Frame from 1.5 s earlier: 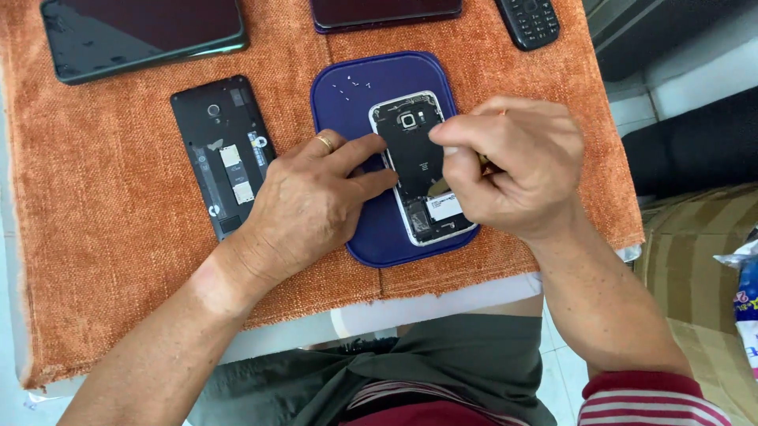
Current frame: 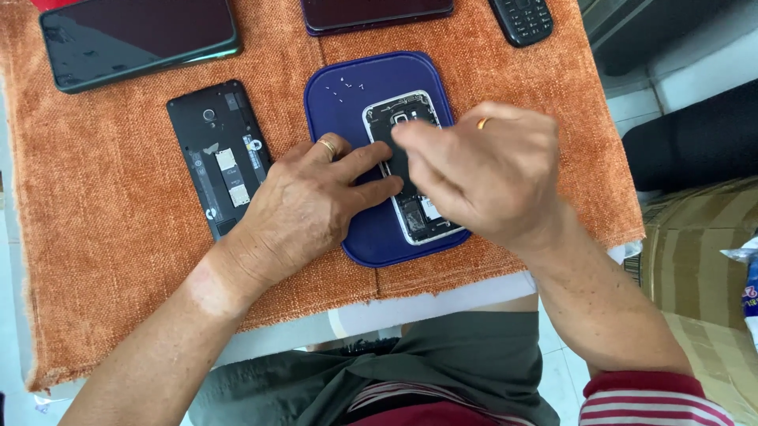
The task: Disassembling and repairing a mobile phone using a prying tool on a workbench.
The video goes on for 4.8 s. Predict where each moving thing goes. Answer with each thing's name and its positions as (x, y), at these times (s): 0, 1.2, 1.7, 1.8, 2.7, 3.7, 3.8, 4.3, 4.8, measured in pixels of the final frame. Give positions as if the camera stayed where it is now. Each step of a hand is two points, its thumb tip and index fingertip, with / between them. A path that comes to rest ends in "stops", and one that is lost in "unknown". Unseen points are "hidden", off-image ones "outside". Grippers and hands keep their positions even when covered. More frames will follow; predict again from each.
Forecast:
brass-colored prying tool: hidden hidden hidden (426, 188) (421, 199) (419, 195) (414, 201) (423, 186) (420, 194)
left hand: (363, 181)/(397, 180) (350, 173)/(390, 159) (348, 172)/(397, 151) (351, 172)/(395, 152) (348, 172)/(399, 152) (359, 182)/(398, 180) (358, 181)/(397, 180) (367, 186)/(404, 183) (361, 179)/(401, 172)
right hand: (431, 119)/(403, 129) (421, 152)/(399, 168) (436, 177)/(382, 168) (414, 173)/(382, 166) (439, 171)/(378, 154) (430, 180)/(378, 168) (420, 180)/(383, 163) (424, 182)/(368, 144) (419, 166)/(390, 151)

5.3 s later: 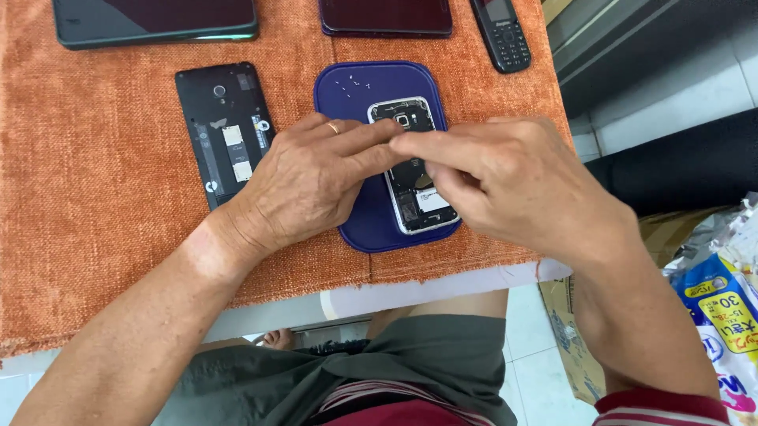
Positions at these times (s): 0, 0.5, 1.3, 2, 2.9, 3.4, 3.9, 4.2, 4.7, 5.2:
brass-colored prying tool: (426, 179) (422, 178) (421, 181) hidden hidden (439, 171) (450, 162) (423, 182) (424, 179) (416, 184)
left hand: (361, 153)/(411, 139) (357, 169)/(392, 173) (359, 172)/(391, 172) (359, 165)/(396, 170) (360, 163)/(391, 172) (359, 178)/(394, 179) stops
right hand: (438, 155)/(397, 140) (423, 165)/(388, 140) (420, 163)/(389, 136) (402, 149)/(387, 143) (421, 170)/(386, 143) (439, 170)/(399, 140) (433, 158)/(406, 134) (423, 162)/(396, 138) (418, 151)/(406, 125) (413, 157)/(394, 130)

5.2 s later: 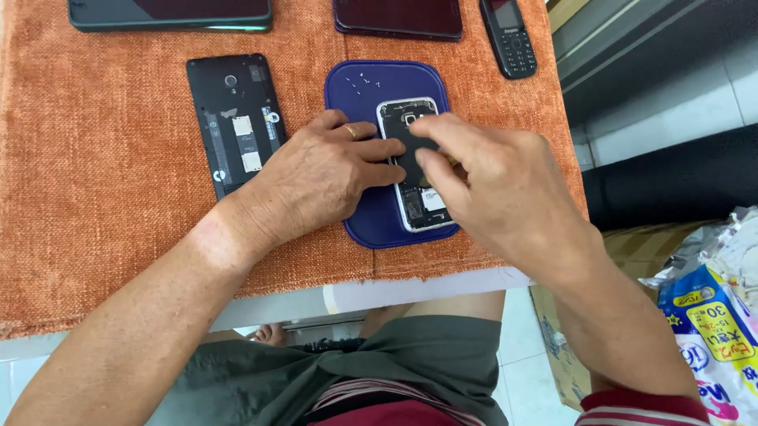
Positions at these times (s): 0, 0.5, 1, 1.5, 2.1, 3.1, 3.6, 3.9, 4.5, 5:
brass-colored prying tool: (426, 180) (431, 175) (431, 180) (427, 179) (437, 177) (451, 173) (436, 177) (432, 178) stops
left hand: (366, 174)/(400, 176) (362, 177)/(399, 175) (364, 179)/(403, 176) (365, 175)/(403, 171) (367, 163)/(410, 155) (364, 176)/(404, 170) stops
right hand: (425, 154)/(407, 126) (439, 162)/(393, 127) (431, 159)/(405, 135) (439, 163)/(403, 142) (443, 158)/(420, 130) (425, 171)/(392, 135) (436, 170)/(393, 141) (439, 167)/(394, 137) (424, 154)/(402, 127) (427, 156)/(400, 129)

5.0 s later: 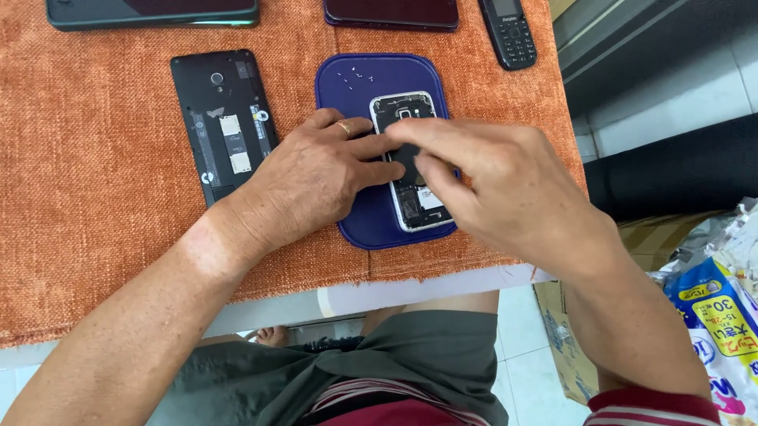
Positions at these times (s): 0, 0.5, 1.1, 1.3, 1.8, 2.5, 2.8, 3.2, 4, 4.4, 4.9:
brass-colored prying tool: (423, 179) (425, 179) (418, 174) (419, 176) (422, 181) (427, 179) (427, 176) (421, 175) (455, 140) (434, 161) (448, 151)
left hand: (360, 176)/(400, 171) (360, 175)/(399, 171) (360, 172)/(399, 171) (360, 176)/(399, 171) (362, 174)/(402, 169) (369, 161)/(412, 148) (365, 171)/(394, 174) (368, 183)/(405, 168) (372, 169)/(404, 167) (374, 153)/(422, 134) (381, 163)/(409, 162)
right hand: (421, 153)/(392, 126) (430, 154)/(390, 136) (422, 148)/(392, 124) (418, 157)/(388, 126) (433, 167)/(399, 141) (440, 161)/(400, 140) (424, 149)/(411, 122) (430, 162)/(395, 140) (439, 121)/(399, 109) (441, 129)/(410, 130) (434, 141)/(393, 123)

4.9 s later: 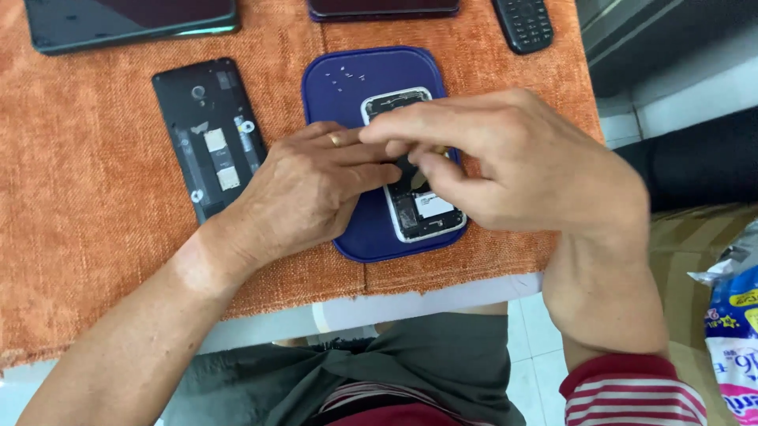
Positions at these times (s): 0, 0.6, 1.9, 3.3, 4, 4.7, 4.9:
brass-colored prying tool: (431, 162) (444, 148) hidden (421, 173) hidden hidden hidden
left hand: (369, 171)/(399, 169) (368, 157)/(404, 153) (367, 155)/(405, 141) (373, 158)/(409, 145) (375, 163)/(406, 158) (369, 156)/(411, 147) (372, 156)/(408, 141)
right hand: (416, 152)/(366, 135) (408, 141)/(369, 125) (397, 150)/(369, 133) (403, 148)/(373, 118) (413, 148)/(366, 140) (411, 145)/(374, 142) (419, 147)/(370, 146)

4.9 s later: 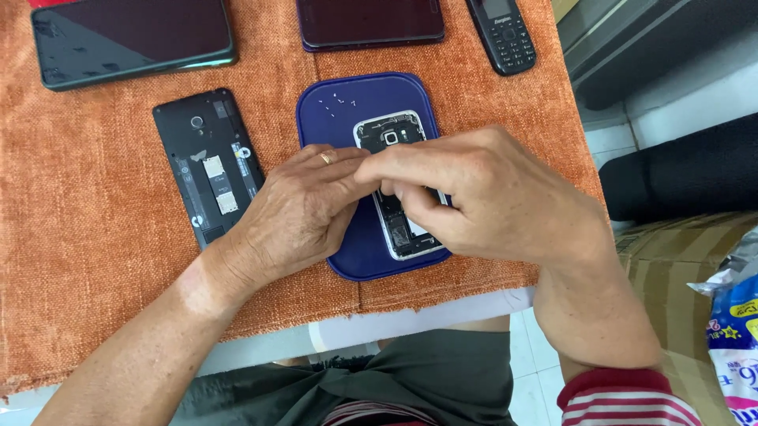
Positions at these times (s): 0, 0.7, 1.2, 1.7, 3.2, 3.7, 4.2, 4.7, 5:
brass-colored prying tool: hidden hidden (404, 207) hidden (425, 191) (407, 194) (416, 197) (409, 203) (420, 198)
left hand: (361, 182)/(395, 168) (362, 183)/(397, 171) (359, 195)/(390, 185) (349, 221)/(388, 193) (354, 215)/(381, 213) (361, 216)/(390, 203) (361, 210)/(393, 201) (357, 210)/(388, 204) (339, 198)/(369, 189)
right hand: (403, 175)/(356, 176) (388, 181)/(353, 159) (404, 182)/(373, 165) (406, 193)/(364, 186) (424, 184)/(395, 164) (396, 185)/(368, 170) (409, 172)/(383, 159) (409, 191)/(350, 170) (413, 188)/(365, 172)

